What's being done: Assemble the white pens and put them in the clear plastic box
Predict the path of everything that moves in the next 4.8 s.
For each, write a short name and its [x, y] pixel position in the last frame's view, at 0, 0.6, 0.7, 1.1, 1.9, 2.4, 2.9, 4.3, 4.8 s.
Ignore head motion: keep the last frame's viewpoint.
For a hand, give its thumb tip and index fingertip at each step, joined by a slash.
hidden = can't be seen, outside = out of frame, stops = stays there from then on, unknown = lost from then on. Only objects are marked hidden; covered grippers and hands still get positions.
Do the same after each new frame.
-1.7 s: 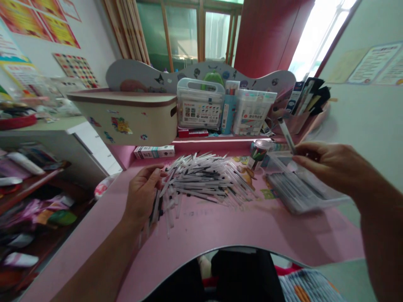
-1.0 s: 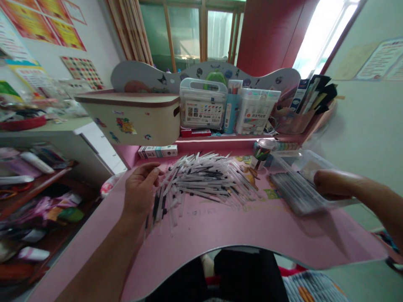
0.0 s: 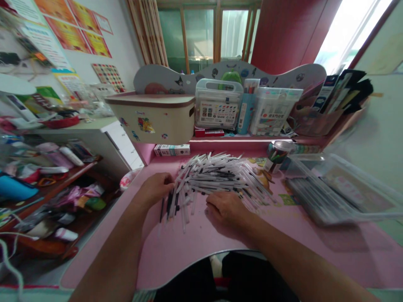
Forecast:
white pen: hidden hidden hidden hidden hidden [201, 192] [227, 184] [218, 188] [210, 184]
thin pen refill: hidden hidden hidden hidden hidden hidden [170, 195] [176, 199] [198, 179]
left hand: [175, 185]/[173, 188] [177, 197]/[175, 194] [176, 197]/[176, 192] [175, 192]/[175, 189] [183, 184]/[177, 188] [184, 181]/[179, 186] [171, 186]/[168, 188] [191, 181]/[187, 182] [193, 182]/[197, 180]
right hand: [210, 206]/[211, 209] [212, 205]/[208, 204] [211, 206]/[208, 206] [209, 208]/[207, 209] [210, 208]/[207, 209] [209, 203]/[204, 195] [216, 186]/[215, 192] [219, 192]/[218, 195] [216, 191]/[210, 189]

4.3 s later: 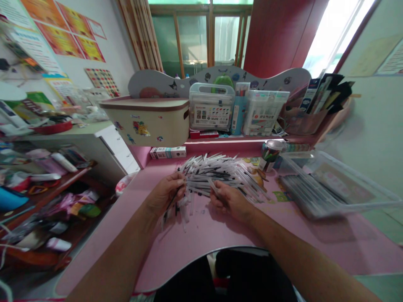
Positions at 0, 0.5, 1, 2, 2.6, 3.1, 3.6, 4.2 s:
white pen: [213, 188] [206, 184] [203, 184] [214, 185] [214, 185] [213, 189] [202, 191] [200, 192]
thin pen refill: [173, 200] [194, 180] hidden hidden hidden hidden hidden hidden
left hand: [187, 182]/[183, 183] [189, 182]/[193, 180] [187, 183]/[196, 184] [176, 181]/[177, 180] [175, 211]/[175, 209] [184, 199]/[183, 195] [193, 189]/[195, 185] [193, 192]/[197, 190]
right hand: [214, 192]/[214, 194] [211, 190]/[206, 189] [211, 192]/[203, 190] [212, 189]/[212, 186] [211, 190]/[212, 187] [211, 191]/[209, 188] [209, 199]/[203, 196] [210, 200]/[201, 198]

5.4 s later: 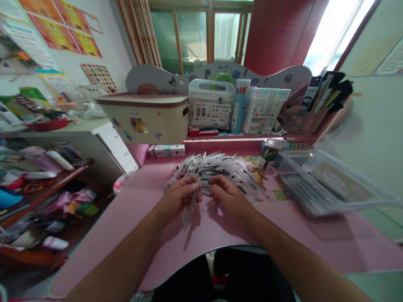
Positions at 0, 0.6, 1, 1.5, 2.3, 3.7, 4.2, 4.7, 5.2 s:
white pen: [191, 208] [190, 208] [193, 207] [194, 207] [195, 207] [194, 207] [201, 192] [209, 177] [208, 182]
left hand: [201, 186]/[199, 188] [208, 193]/[207, 197] [211, 199]/[207, 200] [210, 200]/[206, 200] [211, 198]/[207, 201] [209, 199]/[203, 203] [173, 173]/[172, 173] [169, 183]/[167, 181] [186, 179]/[184, 174]
right hand: [209, 188]/[208, 186] [212, 189]/[212, 188] [215, 184]/[217, 193] [214, 187]/[216, 194] [211, 189]/[217, 196] [210, 187]/[218, 197] [214, 191]/[219, 188] [218, 186]/[213, 180] [219, 194]/[217, 193]

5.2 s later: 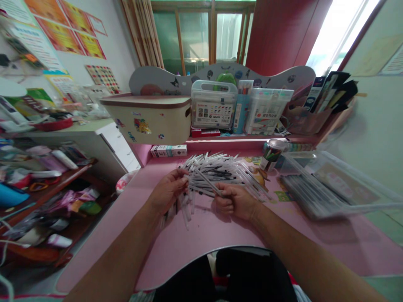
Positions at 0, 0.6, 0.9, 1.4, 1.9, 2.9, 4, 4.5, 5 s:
white pen: [210, 183] [203, 184] [202, 186] [201, 187] [203, 187] [231, 175] hidden hidden hidden
left hand: [189, 179]/[186, 174] [190, 178]/[188, 175] [186, 172]/[189, 177] [184, 176]/[184, 188] [188, 175]/[187, 188] [194, 177]/[195, 190] [186, 177]/[186, 177] [184, 176]/[184, 176] [177, 174]/[177, 177]
right hand: [221, 195]/[219, 194] [216, 190]/[214, 196] [215, 192]/[215, 196] [213, 193]/[213, 197] [216, 193]/[214, 200] [221, 179]/[218, 175] [322, 180]/[330, 186] [320, 173]/[323, 178] [216, 209]/[215, 211]

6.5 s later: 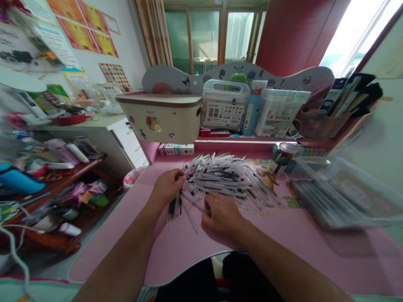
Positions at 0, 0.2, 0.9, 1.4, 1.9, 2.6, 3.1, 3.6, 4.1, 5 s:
white pen barrel: hidden hidden [174, 184] [171, 180] [173, 178] [177, 175] [177, 174] [176, 175] [175, 175] [184, 172]
translucent white pen barrel: [190, 216] [200, 212] stops
black pen refill: [182, 203] [182, 203] [182, 203] [182, 203] [182, 203] [188, 199] [191, 201] hidden hidden hidden
left hand: [185, 176]/[185, 181] [187, 175]/[186, 179] [176, 164]/[179, 170] [176, 168]/[178, 169] [178, 173]/[179, 169] [179, 170]/[179, 168] [182, 168]/[180, 168] [172, 165]/[171, 166] [170, 164]/[168, 165] [187, 172]/[191, 175]
right hand: [207, 211]/[207, 210] [209, 206]/[210, 206] [193, 218]/[189, 216] [186, 239]/[187, 227] [183, 242]/[186, 229] [194, 214]/[196, 215] [199, 213]/[201, 213] [210, 205]/[209, 207] [211, 203]/[212, 206] [207, 189]/[209, 193]

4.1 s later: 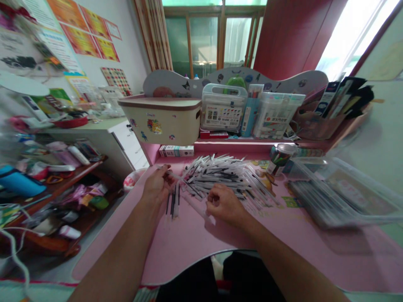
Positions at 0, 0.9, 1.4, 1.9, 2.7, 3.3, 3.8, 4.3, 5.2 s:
white pen barrel: [175, 176] [184, 174] [176, 169] [176, 171] [189, 176] [191, 177] stops
left hand: [170, 165]/[168, 167] [187, 173]/[190, 176] [170, 167]/[173, 167] [171, 167]/[175, 167] [190, 175]/[192, 174] [194, 178]/[195, 175] [196, 179]/[197, 176] [198, 180]/[197, 176] [200, 180]/[199, 177]
right hand: [210, 204]/[211, 206] [206, 190]/[209, 193] [208, 193]/[206, 196] [206, 196]/[206, 197] [211, 190]/[215, 183] [212, 186]/[215, 182] [213, 183]/[215, 183] [212, 184]/[215, 183] [213, 183]/[216, 188]

